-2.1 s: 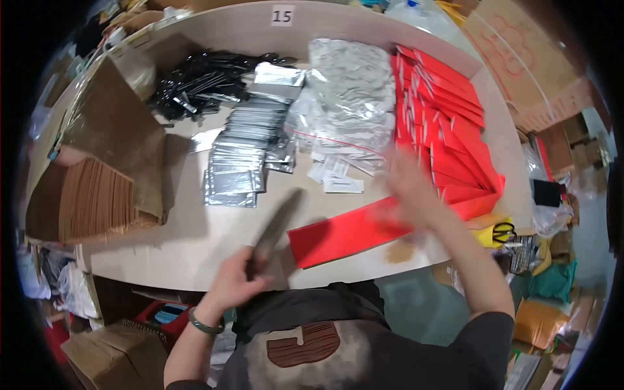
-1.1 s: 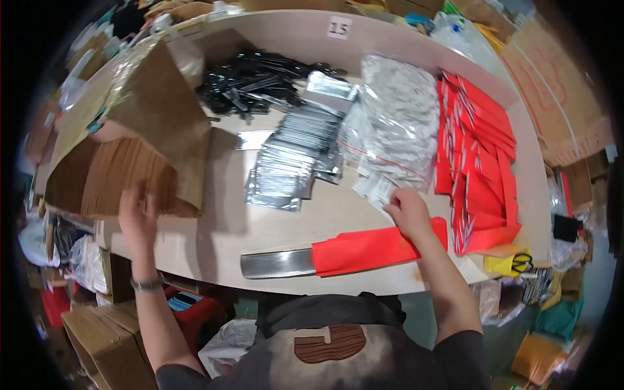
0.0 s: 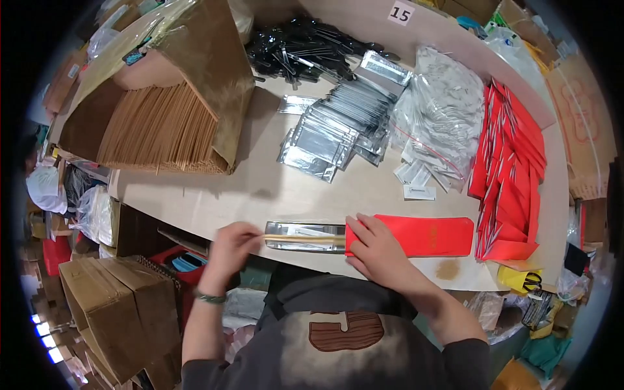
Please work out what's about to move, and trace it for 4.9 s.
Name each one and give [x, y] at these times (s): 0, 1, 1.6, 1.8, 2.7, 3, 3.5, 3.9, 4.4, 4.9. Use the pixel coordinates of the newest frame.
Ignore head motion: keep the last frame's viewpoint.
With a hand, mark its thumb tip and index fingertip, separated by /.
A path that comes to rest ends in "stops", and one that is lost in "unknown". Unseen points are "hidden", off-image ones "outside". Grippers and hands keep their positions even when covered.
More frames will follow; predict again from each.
metal scoop: [307, 237] [402, 254] [324, 247] [312, 235] stops
red paper sleeve: [414, 236] [532, 196] hidden hidden hidden hidden hidden hidden hidden hidden
red paper sleeve: hidden [431, 232] [419, 234] [416, 236] [416, 236] [416, 236] [416, 236] [416, 236] [416, 236] [409, 241]
pair of wooden chopsticks: hidden hidden hidden hidden hidden hidden [161, 122] [275, 176] [263, 163] [289, 231]
silver foil packet: hidden hidden hidden hidden hidden hidden [318, 149] [317, 146] [305, 148] [305, 217]
left hand: [264, 240]/[265, 237] [365, 280]/[372, 249] [322, 256]/[325, 219] [181, 155]/[167, 141] [219, 100]/[182, 102] [200, 119]/[187, 115] [162, 141]/[162, 136] [267, 220]/[268, 215] [252, 213]/[255, 209] [250, 231]/[247, 232]
right hand: [347, 258]/[352, 243] [376, 262]/[383, 236] [355, 232]/[360, 231] [422, 201]/[428, 190] [320, 186]/[319, 178] [321, 182]/[323, 177] [320, 173]/[323, 169] [321, 175]/[320, 170] [322, 175]/[322, 167] [348, 250]/[356, 237]

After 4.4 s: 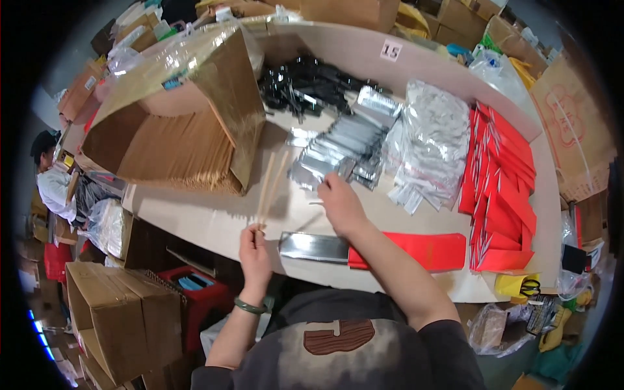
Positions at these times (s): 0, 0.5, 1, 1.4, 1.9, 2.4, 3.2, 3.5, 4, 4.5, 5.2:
metal scoop: [317, 247] [317, 247] [317, 247] [312, 219] [341, 235] [336, 250] [316, 244] stops
red paper sleeve: [412, 252] [403, 256] [411, 259] [516, 223] [513, 202] stops
red paper sleeve: hidden hidden hidden [420, 251] [427, 244] [406, 247] [406, 247] [406, 247] [406, 247] [406, 247] [415, 256]
pair of wooden chopsticks: [270, 188] [292, 251] hidden hidden hidden hidden hidden hidden hidden hidden hidden
pair of wooden chopsticks: hidden hidden hidden hidden hidden hidden hidden [176, 131] [264, 203] [304, 229] hidden
silver foil packet: [308, 175] [308, 236] hidden hidden hidden hidden hidden hidden hidden hidden hidden
silver foil packet: hidden hidden hidden hidden hidden hidden hidden hidden [312, 175] [304, 249] hidden
left hand: [259, 233]/[262, 230] [257, 249]/[254, 250] [334, 249]/[337, 230] [299, 252]/[291, 239] [321, 268]/[318, 243] [310, 260]/[318, 228] [194, 162]/[197, 154] [171, 166]/[171, 160] [245, 238]/[246, 232] [262, 241]/[262, 240] [333, 263]/[335, 238]
right hand: [323, 200]/[323, 193] [347, 267]/[354, 254] [345, 259]/[350, 244] [451, 221]/[460, 215] [368, 255]/[380, 255] [368, 225]/[366, 218] [371, 198]/[376, 192] [391, 207]/[401, 203] [315, 196]/[320, 189] [318, 265]/[322, 246] [341, 262]/[343, 248]

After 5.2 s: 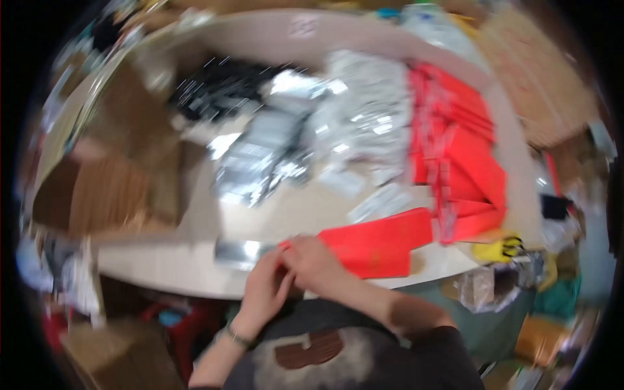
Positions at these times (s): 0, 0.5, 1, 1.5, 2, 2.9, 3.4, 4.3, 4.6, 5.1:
metal scoop: [249, 255] [226, 234] [263, 244] [326, 263] [281, 255] [240, 267] [240, 267] [240, 267] [240, 267] [251, 261]
red paper sleeve: [359, 253] [485, 173] [463, 171] hidden hidden hidden hidden hidden hidden hidden
red paper sleeve: hidden [365, 238] [365, 238] [378, 235] [369, 240] [364, 242] [364, 242] [353, 254] [360, 246] [365, 245]
pair of wooden chopsticks: hidden hidden hidden hidden hidden [128, 185] [96, 199] hidden hidden hidden
left hand: [279, 276]/[273, 250] [221, 257]/[210, 256] [251, 270]/[235, 260] [312, 300]/[307, 272] [265, 288]/[254, 260] [134, 214]/[136, 208] [118, 247]/[119, 238] [283, 279]/[271, 251] [283, 283]/[257, 241] [251, 266]/[243, 244]
right hand: [287, 272]/[286, 258] [432, 133]/[440, 136] [442, 143]/[446, 145] [345, 276]/[334, 250] [312, 257]/[325, 257] [253, 200]/[254, 194] [249, 212]/[248, 207] [294, 278]/[286, 255] [290, 268]/[275, 245] [287, 271]/[283, 263]

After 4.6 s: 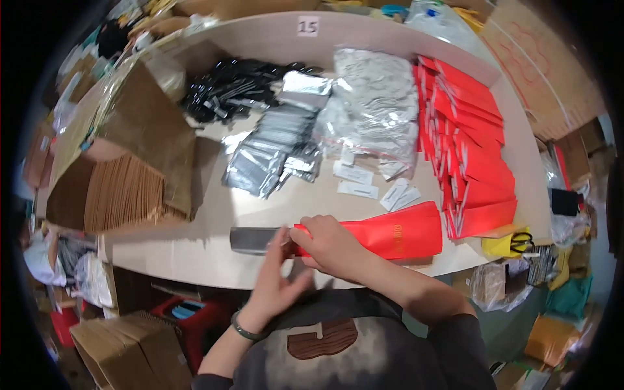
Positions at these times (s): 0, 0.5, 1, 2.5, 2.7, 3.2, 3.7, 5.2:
metal scoop: [261, 241] [268, 249] [372, 273] [267, 258] [267, 258] [267, 258] [279, 249] [276, 258]
red paper sleeve: [375, 239] [380, 238] [480, 192] hidden hidden hidden hidden hidden
red paper sleeve: hidden hidden [390, 232] [378, 234] [378, 234] [369, 240] [374, 243] hidden
pair of wooden chopsticks: hidden hidden hidden hidden [132, 184] [268, 258] hidden hidden
silver foil packet: hidden hidden hidden [254, 165] [251, 233] [265, 254] hidden hidden
left hand: [298, 273]/[274, 231] [268, 255]/[261, 232] [338, 297]/[341, 274] [142, 192]/[143, 188] [125, 200]/[124, 197] [240, 269]/[238, 266] [284, 263]/[276, 234] [138, 200]/[134, 197]
right hand: [306, 259]/[292, 235] [303, 261]/[299, 253] [343, 273]/[342, 247] [260, 192]/[261, 183] [269, 231]/[266, 217] [309, 274]/[308, 257] [310, 261]/[300, 248] [361, 188]/[363, 187]

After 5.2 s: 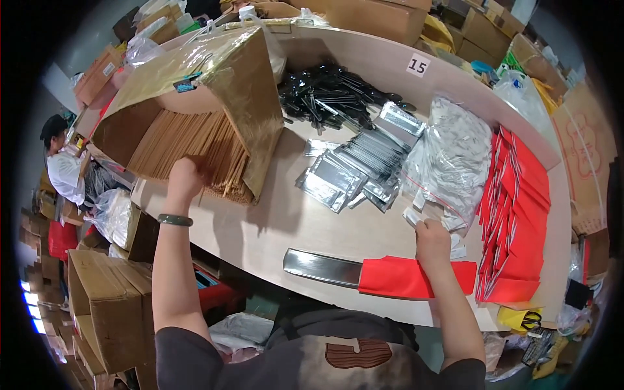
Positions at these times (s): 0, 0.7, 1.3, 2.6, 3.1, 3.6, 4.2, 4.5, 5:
metal scoop: [325, 269] [325, 269] [325, 269] [388, 263] [401, 298] [355, 258] [344, 274] [341, 276] [311, 269]
red paper sleeve: [409, 278] [409, 278] [415, 279] [451, 241] stops
red paper sleeve: hidden hidden hidden [441, 285] [440, 282] [427, 298] [425, 294] [424, 293] [414, 283]
pair of wooden chopsticks: hidden [189, 180] [331, 266] hidden hidden hidden hidden hidden hidden
silver foil packet: hidden [338, 177] [329, 274] hidden hidden hidden hidden hidden hidden
left hand: [206, 163]/[202, 158] [208, 225]/[211, 219] [305, 267]/[302, 262] [355, 296]/[354, 278] [368, 316]/[374, 290] [328, 284]/[324, 260] [313, 295]/[321, 260] [310, 294]/[320, 260] [375, 312]/[391, 262]
right hand: [420, 232]/[421, 231] [343, 205]/[342, 195] [359, 293]/[368, 282] [383, 290]/[392, 270] [393, 290]/[396, 272] [373, 280]/[384, 283] [375, 279]/[381, 280] [375, 277]/[380, 278] [441, 251]/[438, 229]

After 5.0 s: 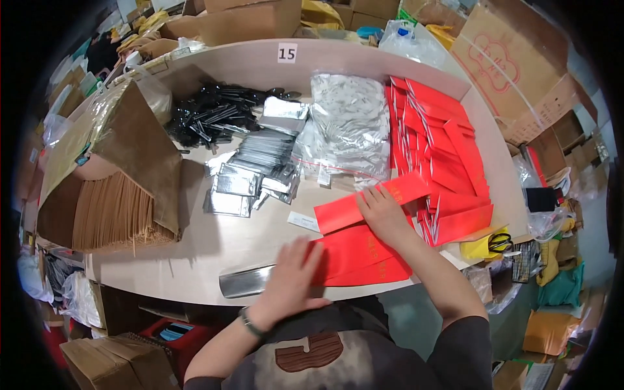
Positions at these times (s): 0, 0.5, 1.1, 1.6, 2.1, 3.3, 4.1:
metal scoop: [250, 282] [250, 282] [250, 282] [250, 282] [250, 282] [316, 262] [231, 265]
red paper sleeve: [371, 202] [450, 178] hidden hidden hidden hidden hidden
red paper sleeve: [346, 255] [344, 254] [329, 257] [329, 257] [338, 256] [425, 173] [425, 173]
red paper sleeve: hidden hidden hidden hidden hidden [367, 244] [351, 252]
pair of wooden chopsticks: hidden hidden hidden [113, 203] [240, 287] hidden hidden
silver foil packet: hidden hidden [235, 188] [243, 194] [252, 289] hidden hidden
small white sachet: [304, 221] [304, 221] [304, 221] [304, 221] [304, 221] [304, 221] [280, 231]
left hand: [324, 297]/[314, 245] [327, 280]/[320, 241] [133, 216]/[131, 213] [112, 224]/[115, 223] [210, 297]/[209, 297] [304, 299]/[296, 282] [143, 222]/[136, 214]
right hand: [364, 216]/[352, 196] [369, 209]/[369, 204] [258, 206]/[253, 200] [257, 203]/[256, 193] [291, 289]/[292, 272] [309, 276]/[317, 255] [292, 231]/[296, 226]

